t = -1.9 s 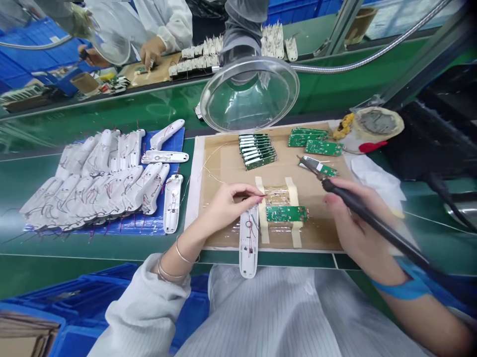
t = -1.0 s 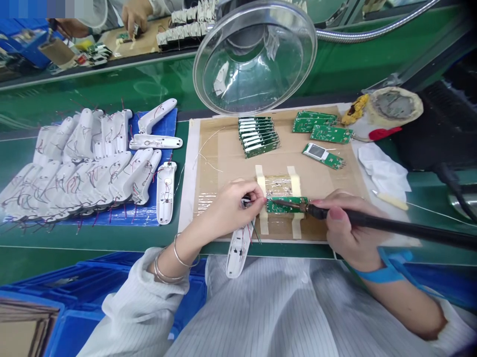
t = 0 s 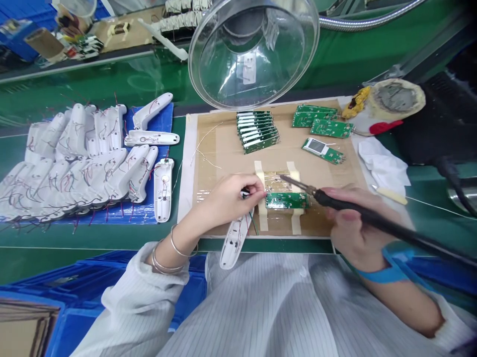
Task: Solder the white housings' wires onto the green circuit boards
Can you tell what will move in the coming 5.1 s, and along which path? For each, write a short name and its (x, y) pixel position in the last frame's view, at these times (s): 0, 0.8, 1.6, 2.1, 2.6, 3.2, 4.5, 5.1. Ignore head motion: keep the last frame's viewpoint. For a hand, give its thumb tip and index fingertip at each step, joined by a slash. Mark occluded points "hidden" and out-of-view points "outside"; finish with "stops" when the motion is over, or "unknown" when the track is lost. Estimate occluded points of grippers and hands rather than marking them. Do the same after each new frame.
black soldering iron: (364, 213) (363, 200) (319, 212) (400, 187) (361, 200) (367, 200) (369, 203) (354, 203)
white housing with wires: (236, 236) (237, 237) (244, 237) (219, 194) (219, 193) (219, 188) (221, 198) (219, 200)
left hand: (265, 194)/(262, 201) (264, 193)/(262, 200) (266, 237)/(263, 240) (258, 199)/(260, 198) (258, 197)/(257, 199) (249, 202)/(251, 200) (254, 203)/(260, 203) (259, 199)/(258, 200)
right hand: (323, 205)/(317, 192) (329, 194)/(324, 181) (286, 208)/(284, 185) (382, 177)/(356, 166) (336, 190)/(318, 193) (345, 190)/(324, 193) (344, 193)/(324, 196) (322, 195)/(312, 196)

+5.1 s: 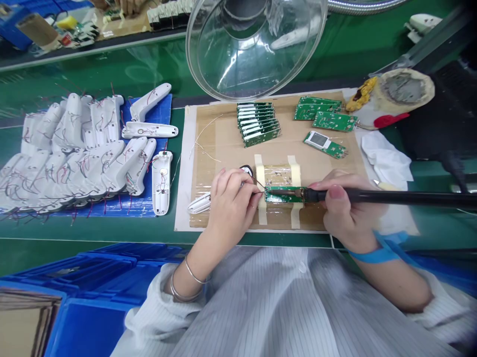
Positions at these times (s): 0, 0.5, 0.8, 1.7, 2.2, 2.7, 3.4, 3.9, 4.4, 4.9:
black soldering iron: (356, 195) (370, 196) (366, 196) (356, 198) (391, 185) (437, 169) (353, 199) (353, 204) (353, 215) (321, 228)
white housing with wires: (218, 192) (218, 192) (219, 192) (218, 190) (219, 191) (219, 192) (218, 195) (218, 195) (219, 196) (271, 223)
left hand: (259, 192)/(258, 193) (258, 193)/(259, 193) (256, 196)/(263, 192) (258, 193)/(257, 194) (259, 193)/(259, 193) (252, 199)/(259, 197) (260, 197)/(261, 198) (258, 197)/(260, 198) (254, 202)/(257, 195) (267, 241)/(272, 216)
right hand: (323, 188)/(313, 189) (354, 185)/(331, 189) (353, 185)/(330, 190) (324, 189)/(314, 192) unknown

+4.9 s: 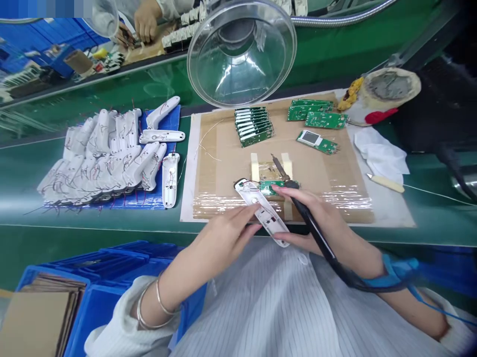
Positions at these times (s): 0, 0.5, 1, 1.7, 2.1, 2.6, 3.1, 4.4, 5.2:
black soldering iron: (307, 215) (304, 216) (326, 215) (365, 213) (369, 211) (362, 210) (369, 211) hidden (305, 191)
white housing with wires: (262, 211) (267, 216) (269, 218) (267, 218) (269, 219) (270, 220) (270, 220) (145, 98) (145, 98)
white housing with wires: (170, 179) (170, 179) (170, 179) (170, 179) (170, 179) (170, 179) (170, 179) (169, 178) (242, 206)
green circuit board: (317, 142) (317, 142) (317, 142) (317, 142) (317, 142) (317, 142) (317, 142) hidden (279, 187)
left hand: (257, 226)/(263, 205) (276, 214)/(279, 214) (273, 196)/(273, 198) (272, 196)/(273, 200) (273, 195)/(273, 199) (272, 196)/(272, 199) (273, 195)/(272, 199) (180, 151)/(181, 154) (241, 165)/(249, 162)

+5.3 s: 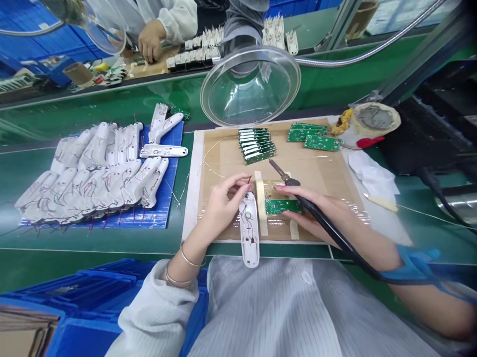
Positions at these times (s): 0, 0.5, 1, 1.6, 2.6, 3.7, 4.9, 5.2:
black soldering iron: (315, 211) (357, 207) (348, 215) (351, 216) (342, 213) hidden (308, 220) (317, 216)
white housing with wires: (249, 229) (249, 243) (247, 243) (247, 243) (245, 242) (246, 242) (241, 232) (225, 197)
left hand: (250, 186)/(253, 180) (267, 201)/(266, 208) (264, 201)/(262, 207) (264, 202)/(264, 208) (263, 201)/(262, 206) (264, 200)/(262, 205) (257, 225)/(256, 232) (253, 207)/(260, 207)
right hand: (286, 216)/(278, 190) (327, 202)/(313, 193) (319, 209)/(307, 208) (325, 207)/(312, 206) (314, 206)/(308, 205) unknown

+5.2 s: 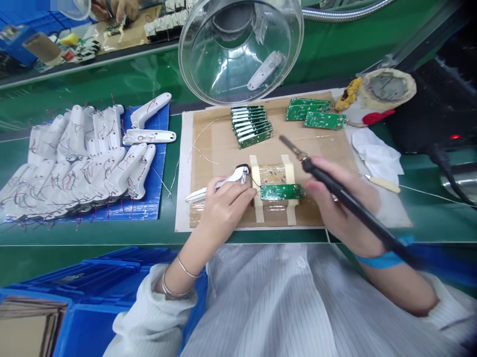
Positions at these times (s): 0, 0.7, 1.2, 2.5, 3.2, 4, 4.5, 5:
black soldering iron: (315, 201) (342, 189) (337, 190) (340, 193) (351, 193) (355, 194) (346, 195) (339, 195)
left hand: (247, 194)/(254, 194) (254, 189)/(255, 191) (256, 188)/(254, 190) (255, 193)/(256, 198) (256, 193)/(255, 195) (253, 196)/(258, 194) (256, 193)/(257, 192) (255, 191)/(256, 192)

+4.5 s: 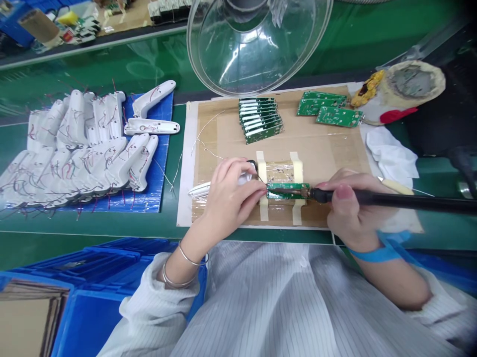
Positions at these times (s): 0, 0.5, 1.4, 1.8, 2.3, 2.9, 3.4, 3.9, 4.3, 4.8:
black soldering iron: (362, 197) (354, 197) (332, 220) (316, 228) (319, 224) (391, 235) (388, 235) outside (451, 201) (397, 226)
white housing with wires: (220, 183) (220, 183) (265, 222) (271, 219) (277, 219) (276, 224) (277, 225) (279, 224) (282, 225) (283, 224)
left hand: (263, 191)/(264, 190) (262, 188)/(262, 190) (255, 234)/(263, 206) (272, 217)/(267, 217) (285, 213)/(289, 212) (283, 202)/(282, 205) (282, 201)/(282, 204) (284, 201)/(283, 204) (283, 208)/(289, 209) (284, 201)/(283, 205)
right hand: (329, 187)/(323, 190) (319, 188)/(313, 190) (289, 223)/(296, 187) (280, 238)/(288, 193) (285, 236)/(294, 193) (348, 221)/(339, 214) (344, 220)/(340, 214) (418, 148)/(445, 113) (432, 189)/(402, 174) (361, 208)/(349, 209)

